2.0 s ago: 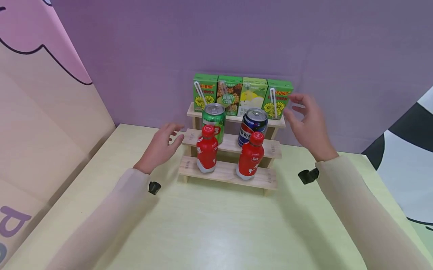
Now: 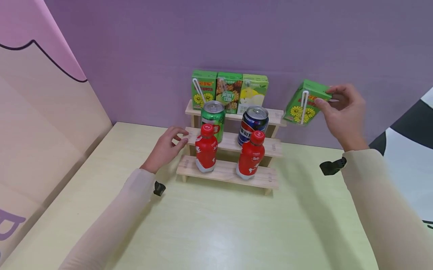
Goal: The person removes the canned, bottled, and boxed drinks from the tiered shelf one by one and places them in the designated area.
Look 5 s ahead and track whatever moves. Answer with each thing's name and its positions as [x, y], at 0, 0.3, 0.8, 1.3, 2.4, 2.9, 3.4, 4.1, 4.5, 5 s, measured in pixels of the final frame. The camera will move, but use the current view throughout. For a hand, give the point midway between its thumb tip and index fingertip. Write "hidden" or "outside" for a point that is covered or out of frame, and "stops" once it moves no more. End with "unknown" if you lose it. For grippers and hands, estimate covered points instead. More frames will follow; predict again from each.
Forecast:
green sunflower-print drink carton: [306, 103] [314, 125] [294, 149] [292, 150] stops
pale green pear drink carton: [253, 93] [253, 93] [253, 93] [253, 93] [253, 93] [252, 93] [256, 93] [309, 95] [332, 123] [324, 151]
right hand: [324, 98] [330, 121] [308, 143] [305, 144] [281, 93] [268, 87] [271, 87] [329, 89] [349, 119] [341, 147]

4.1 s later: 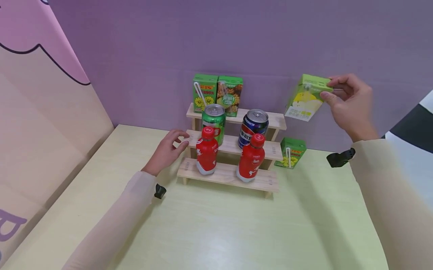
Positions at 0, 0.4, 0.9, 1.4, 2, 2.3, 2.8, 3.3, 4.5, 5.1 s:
pale green pear drink carton: [308, 98] [331, 126] [324, 154] [316, 159] [311, 156] [305, 159] stops
green and brown drink carton: [229, 96] [229, 96] [229, 96] [229, 96] [229, 96] [229, 96] [229, 96] [229, 96] [230, 96] [244, 85]
right hand: [328, 92] [348, 123] [341, 150] [332, 154] [326, 151] [327, 143] [309, 122] [273, 99] [247, 93] [261, 85]

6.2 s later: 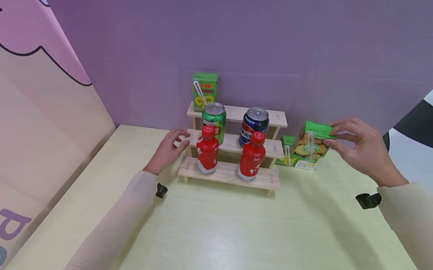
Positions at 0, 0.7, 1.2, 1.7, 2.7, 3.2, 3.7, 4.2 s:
green and brown drink carton: [314, 143] [297, 167] [294, 167] [294, 162] stops
right hand: [332, 141] [313, 164] [307, 163] [307, 159] [313, 145] [287, 116] [253, 96] [230, 88]

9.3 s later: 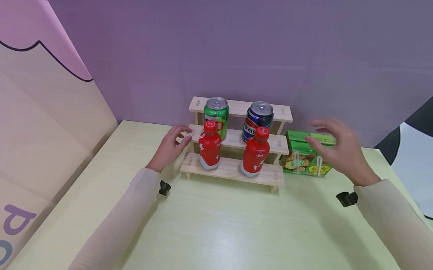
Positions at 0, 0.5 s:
right hand: [312, 132] [273, 120]

